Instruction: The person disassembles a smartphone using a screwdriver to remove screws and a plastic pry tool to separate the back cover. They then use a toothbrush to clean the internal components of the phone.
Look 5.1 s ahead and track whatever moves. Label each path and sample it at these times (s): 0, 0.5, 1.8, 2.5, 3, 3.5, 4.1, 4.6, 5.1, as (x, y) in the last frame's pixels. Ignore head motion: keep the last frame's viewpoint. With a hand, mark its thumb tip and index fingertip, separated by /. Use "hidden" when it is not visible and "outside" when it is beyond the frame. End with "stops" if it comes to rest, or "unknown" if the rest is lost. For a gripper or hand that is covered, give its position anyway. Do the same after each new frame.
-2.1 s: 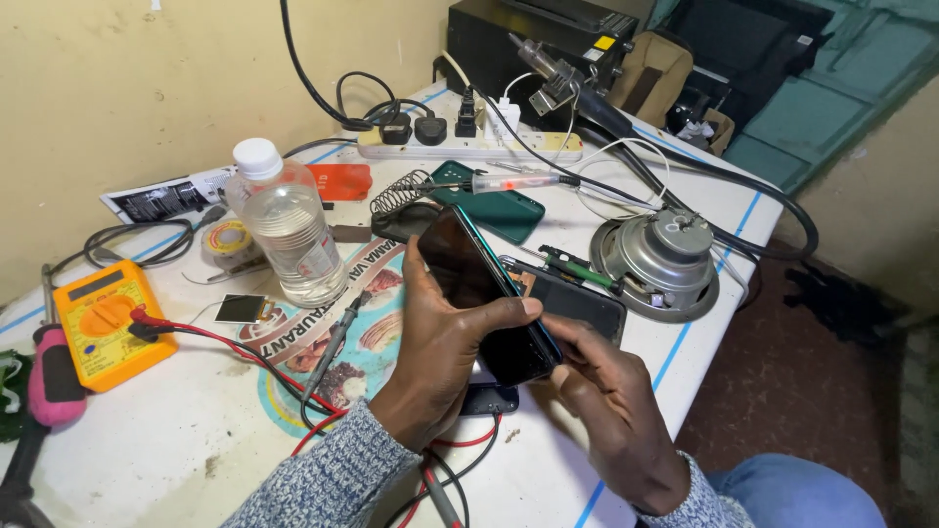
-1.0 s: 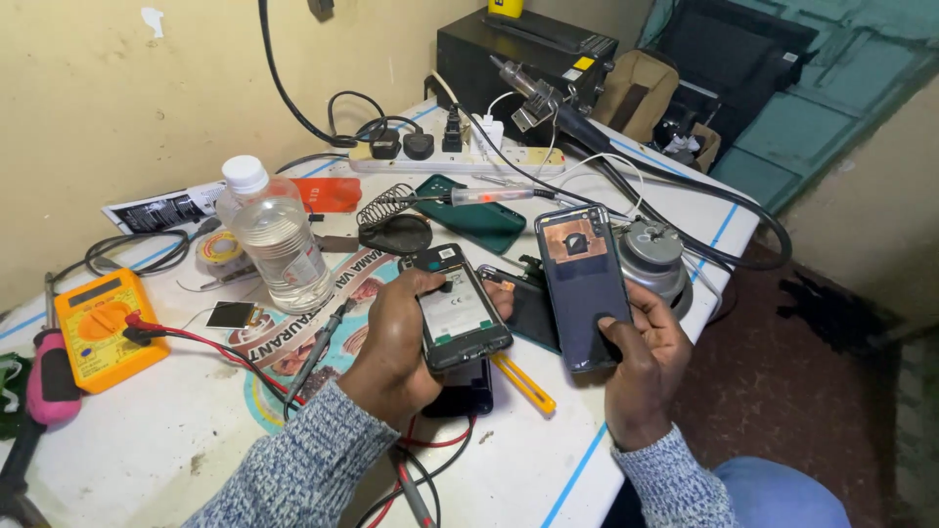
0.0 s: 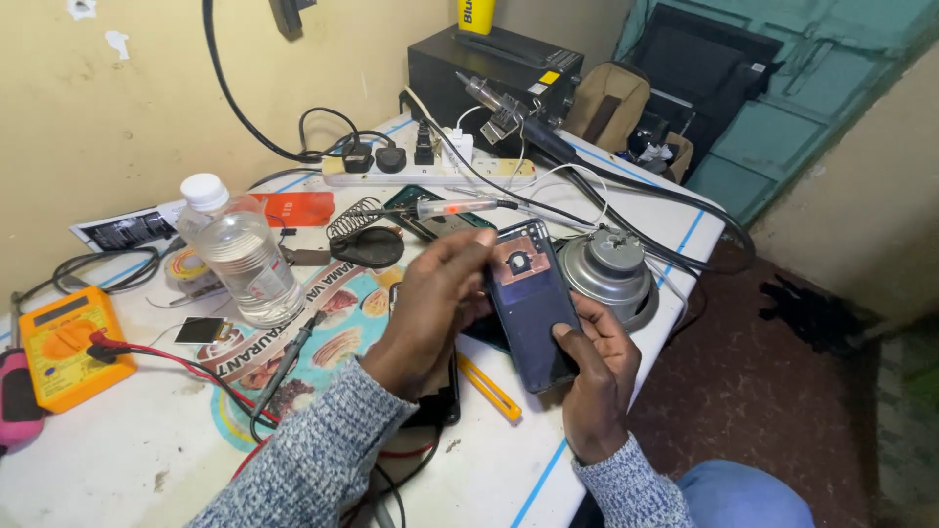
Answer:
dark phone back cover with copper patch: (534, 305) (438, 386) (453, 414) (485, 468) (480, 460) (482, 468) (474, 467) (475, 458) (457, 408)
yellow toothbrush: (486, 384) (510, 390) (571, 335) (579, 379) (571, 376) (563, 376) (570, 378) (569, 360) (536, 332)
left hand: (490, 239)/(490, 234) (451, 325)/(470, 322) (474, 352)/(479, 350) (527, 438)/(521, 439) (522, 441)/(525, 420) (521, 471)/(522, 429) (510, 473)/(521, 418) (511, 458)/(516, 407) (469, 363)/(473, 343)
right hand: (559, 326)/(560, 301) (493, 396)/(500, 386) (591, 338)/(597, 324) (578, 371)/(596, 360) (567, 377)/(584, 364) (557, 382)/(572, 366) (568, 373)/(582, 361) (569, 358)/(586, 351) (548, 323)/(568, 337)

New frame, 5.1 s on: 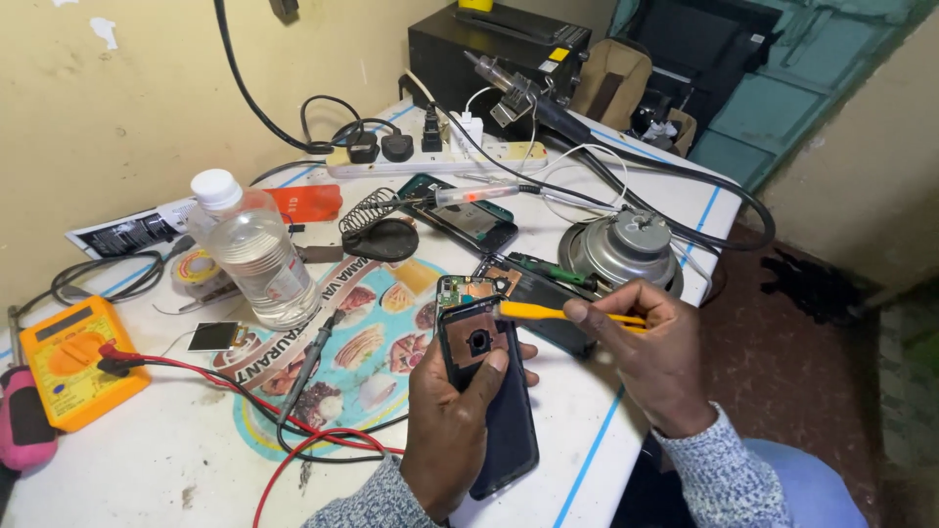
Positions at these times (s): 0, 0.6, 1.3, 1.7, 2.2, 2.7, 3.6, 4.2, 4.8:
dark phone back cover with copper patch: (491, 396) (497, 400) (486, 391) (513, 395) (501, 385) (508, 391) (507, 375) stops
yellow toothbrush: (566, 314) (571, 333) (554, 310) (550, 319) (541, 329) (549, 332) (566, 322) (548, 325) (537, 328)
left hand: (501, 349)/(502, 329) (504, 351)/(504, 325) (489, 332)/(475, 302) (503, 341)/(477, 310) (485, 336)/(465, 321) (492, 343)/(476, 325) (481, 335)/(462, 319) (485, 335)/(474, 322) (482, 333)/(472, 318)
right hand: (577, 304)/(599, 317) (570, 326)/(599, 340) (573, 313)/(576, 306) (562, 322)/(570, 327) (551, 334)/(561, 343) (557, 337)/(570, 349) (580, 323)/(584, 331) (553, 334)/(555, 332) (543, 336)/(545, 339)

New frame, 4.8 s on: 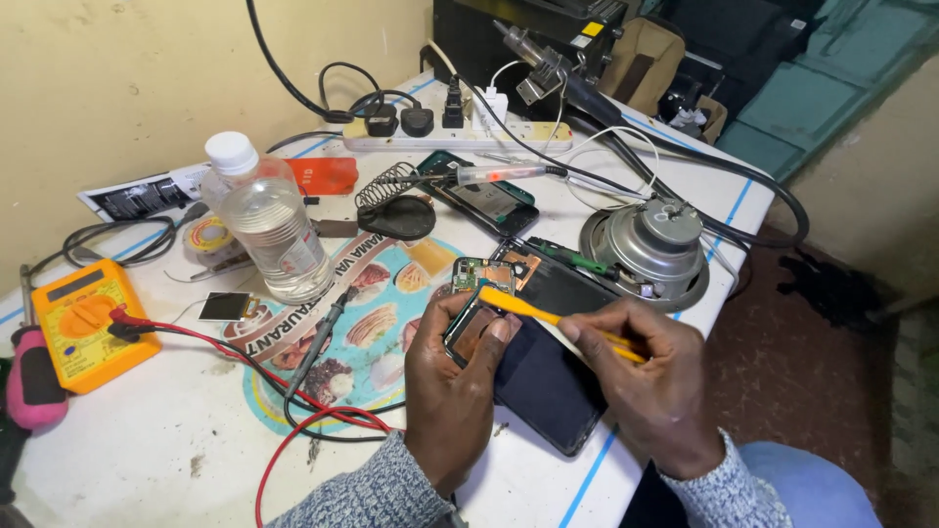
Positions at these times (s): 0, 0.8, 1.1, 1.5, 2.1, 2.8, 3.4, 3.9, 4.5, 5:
smartphone body with exposed battery: (480, 276) (480, 276) (480, 276) (480, 276) (480, 276) (488, 315) (544, 323) (593, 375) (612, 365) (618, 370)
dark phone back cover with copper patch: (528, 370) (538, 376) (534, 373) (539, 381) (368, 365) (367, 381) stops
yellow toothbrush: (560, 321) (576, 315) (605, 329) (572, 324) (575, 275) (599, 299) (681, 254) (777, 297) (811, 304) (820, 318)
left hand: (503, 323)/(492, 307) (518, 326)/(507, 309) (511, 327)/(495, 303) (517, 327)/(501, 303) (402, 284)/(410, 276) (516, 336)/(465, 274) (520, 312)/(514, 319) (555, 365)/(554, 379) (566, 378)/(554, 408) (580, 402)/(556, 431)
right hand: (567, 330)/(568, 333) (584, 321)/(587, 323) (608, 335)/(621, 350) (585, 333)/(597, 351) (571, 313)/(578, 339) (549, 332)/(579, 349) (605, 288)/(640, 318) (651, 328)/(697, 365) (688, 339)/(724, 374) (699, 346)/(734, 378)

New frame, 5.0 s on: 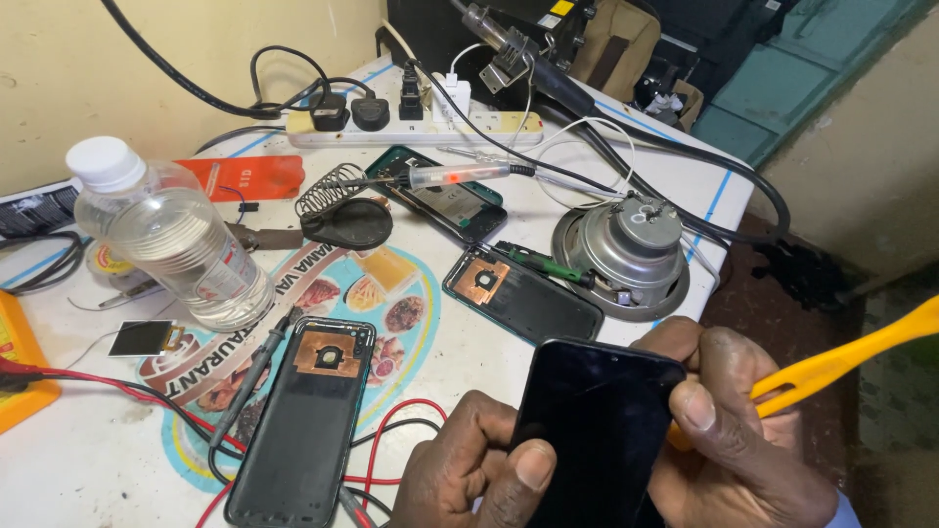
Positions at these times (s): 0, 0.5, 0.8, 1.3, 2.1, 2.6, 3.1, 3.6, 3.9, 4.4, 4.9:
smartphone body with exposed battery: (587, 447) (582, 432) (587, 447) (523, 463) (521, 477) (512, 483) (514, 514) (518, 519) (519, 504) (523, 511) (530, 477)
yellow toothbrush: (829, 364) (821, 362) (823, 326) (748, 308) (670, 450) (682, 520) outside (687, 412) (756, 411) outside outside
left hand: (549, 444)/(523, 475) (562, 452)/(543, 444) (536, 417)/(573, 396) (556, 428)/(524, 367) (549, 417)/(543, 324) (538, 400)/(555, 355) (523, 413)/(564, 390) (529, 438)/(571, 385) (526, 425)/(564, 383) (534, 437)/(572, 406) (557, 452)/(575, 431)
right hand: (685, 396)/(725, 429) (648, 365)/(710, 413) (637, 348)/(688, 400) (614, 342)/(667, 377) (559, 367)/(627, 438) (565, 379)/(639, 458) (603, 414)/(689, 501) (673, 409)/(597, 366) (615, 382)/(618, 381) (546, 434)/(557, 419) (576, 452)/(576, 437)

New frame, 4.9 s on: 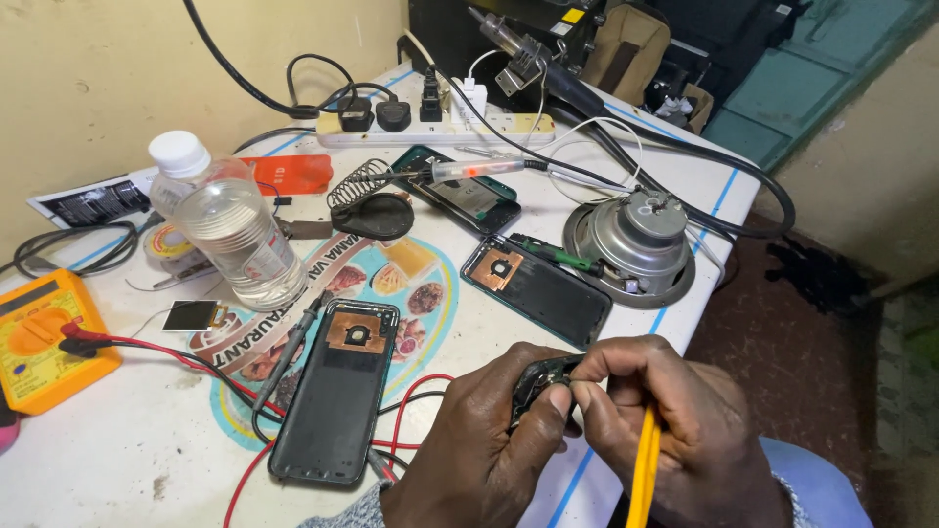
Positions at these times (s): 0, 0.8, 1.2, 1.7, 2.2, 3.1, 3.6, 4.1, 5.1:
smartphone body with exposed battery: (540, 393) (516, 423) (505, 420) (502, 421) (503, 418) (504, 417) (501, 420) (502, 425) (498, 417)
yellow toothbrush: (644, 466) (595, 329) (608, 275) (565, 336) (605, 320) (675, 282) (606, 310) (588, 309) (601, 303)
left hand: (563, 386)/(580, 380) (526, 345)/(560, 354) (517, 338)/(528, 328) (510, 340)/(519, 337) (510, 336)/(516, 334) (522, 334)/(524, 336) (520, 332)/(522, 337) (528, 336)/(522, 347) (515, 331)/(512, 336)
right hand: (580, 395)/(581, 385) (574, 359)/(569, 346) (624, 308)/(586, 296) (587, 329)/(599, 336) (620, 320)/(630, 322) (667, 284)/(689, 289) (616, 309)/(637, 309) (600, 302)/(613, 309) (614, 299)/(631, 300)

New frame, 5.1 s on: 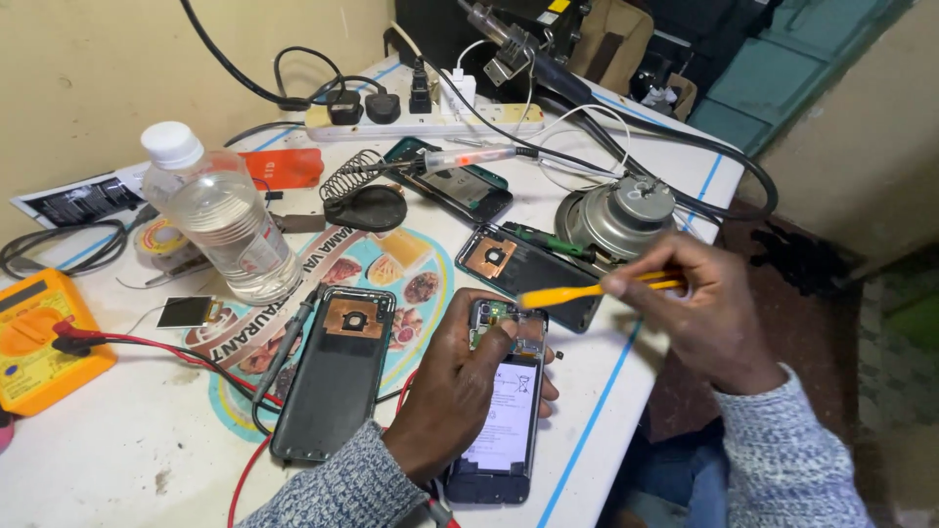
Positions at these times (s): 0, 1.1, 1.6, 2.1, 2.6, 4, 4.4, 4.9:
yellow toothbrush: (599, 289) (581, 308) (601, 278) (579, 294) (579, 289) (575, 305) (553, 311) (585, 297)
right hand: (611, 284)/(627, 285) (582, 310)/(608, 308) (611, 272)/(631, 283) (579, 291)/(612, 291) (581, 292)/(610, 294) (582, 294)/(605, 312) (564, 304)/(588, 320) (601, 290)/(628, 309)

